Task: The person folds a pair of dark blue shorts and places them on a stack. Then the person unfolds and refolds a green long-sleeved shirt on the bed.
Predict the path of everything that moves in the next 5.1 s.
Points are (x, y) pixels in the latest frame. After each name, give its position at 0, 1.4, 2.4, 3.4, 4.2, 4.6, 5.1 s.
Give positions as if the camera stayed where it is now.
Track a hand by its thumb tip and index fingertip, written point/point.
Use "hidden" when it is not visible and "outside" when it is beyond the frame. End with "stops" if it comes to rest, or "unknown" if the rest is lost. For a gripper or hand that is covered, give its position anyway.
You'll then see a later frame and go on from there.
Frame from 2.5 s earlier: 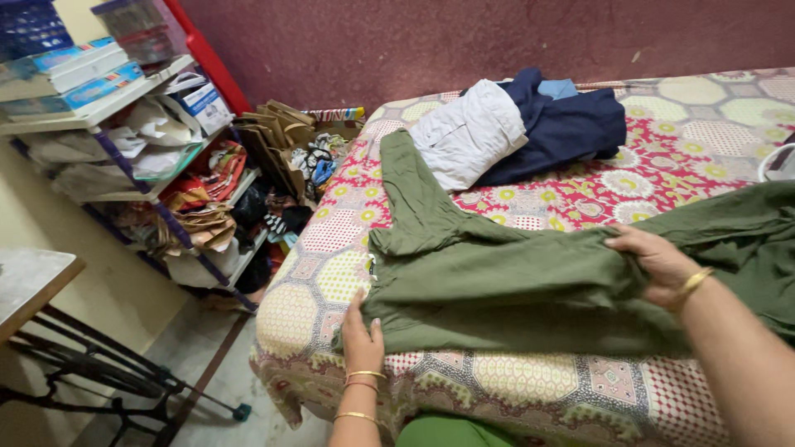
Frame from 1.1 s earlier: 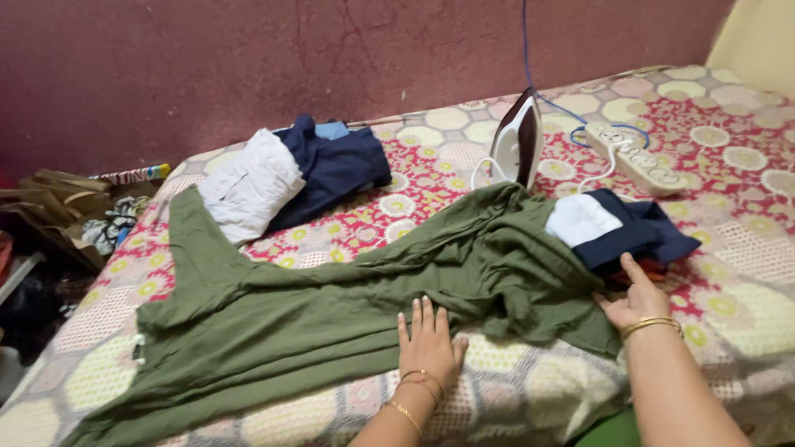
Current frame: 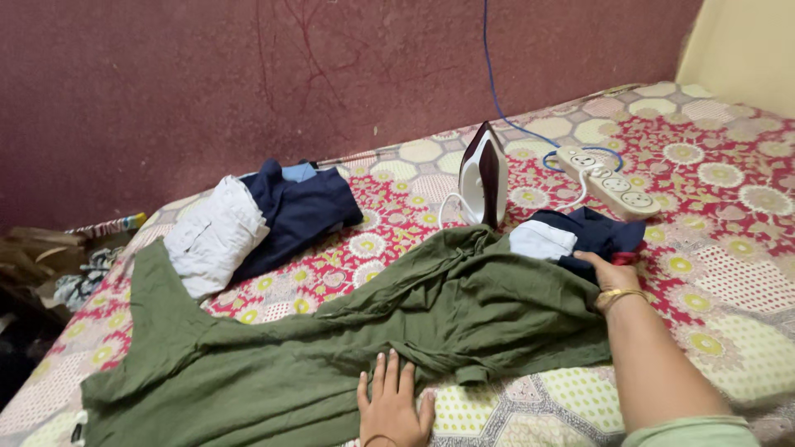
green long-sleeved shirt: (342, 354) (335, 358) (350, 353) (344, 353) (354, 335) (356, 335) (373, 336)
stack of folded clothes: (578, 242) (702, 245) stops
left hand: (429, 396)/(407, 360) (494, 383)/(498, 371) (533, 389)/(539, 372) (532, 388)/(524, 365) (599, 326)/(582, 311) (607, 338)/(597, 326) (604, 313)/(628, 288)
right hand: (582, 245)/(598, 252) (631, 273)/(617, 253) (588, 307)/(605, 286) (604, 369)/(608, 354) (628, 345)/(623, 324) (632, 352)/(625, 336) (645, 311)/(648, 300)

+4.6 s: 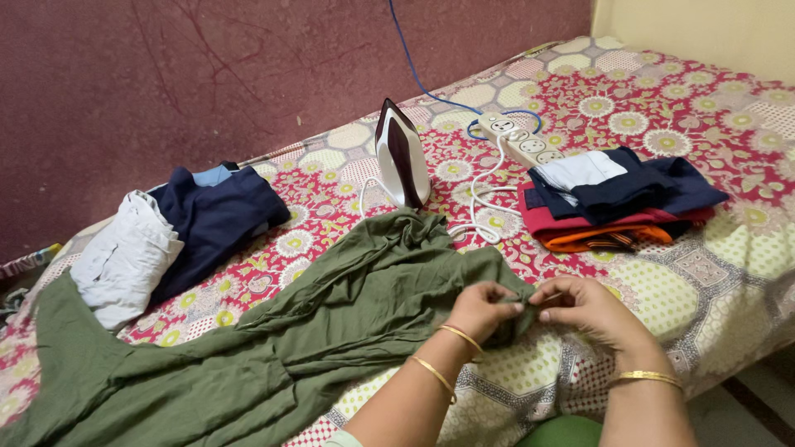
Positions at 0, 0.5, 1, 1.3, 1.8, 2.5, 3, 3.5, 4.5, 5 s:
green long-sleeved shirt: (267, 354) (270, 356) (269, 352) (262, 357) (268, 365) (259, 370) (258, 359) stops
left hand: (522, 307)/(514, 296) (505, 286)/(522, 258) (511, 295)/(526, 269) (507, 324)/(503, 280) (271, 406)/(263, 387) (263, 424)/(241, 395) (340, 403)/(326, 362) (348, 385)/(334, 348) stops
right hand: (543, 318)/(536, 303) (543, 277)/(545, 266) (539, 271)/(537, 243) (538, 276)/(534, 268) (552, 265)/(546, 247) (473, 204)/(484, 179) (479, 260)/(487, 256) (473, 240)/(486, 238) (486, 263)/(480, 239) (509, 228)/(528, 223)

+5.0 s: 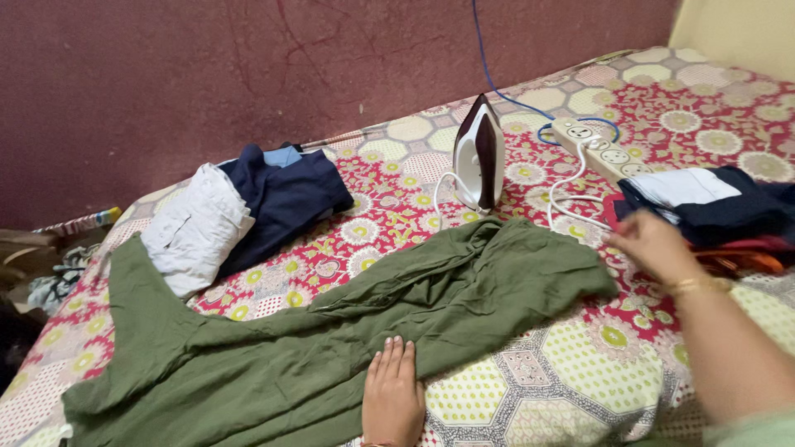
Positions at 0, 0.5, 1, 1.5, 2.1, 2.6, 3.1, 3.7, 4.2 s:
green long-sleeved shirt: (329, 340) (338, 343) (346, 375) (341, 351) (342, 342) (341, 338) (341, 334) (341, 334) (357, 338)
left hand: (416, 379)/(407, 342) (417, 403)/(419, 364) (431, 412)/(414, 365) (384, 312)/(375, 287) (373, 286)/(368, 281) (375, 289)/(361, 270) (375, 292)/(366, 272) (374, 285)/(355, 261) (358, 285)/(342, 272)
right hand: (602, 242)/(620, 240) (609, 271)/(618, 260) (538, 368)/(539, 322) (520, 268)/(539, 247) (499, 242)/(499, 238) (528, 230)/(531, 229) (543, 224)/(562, 199) (505, 231)/(505, 213) (564, 214)/(567, 201)

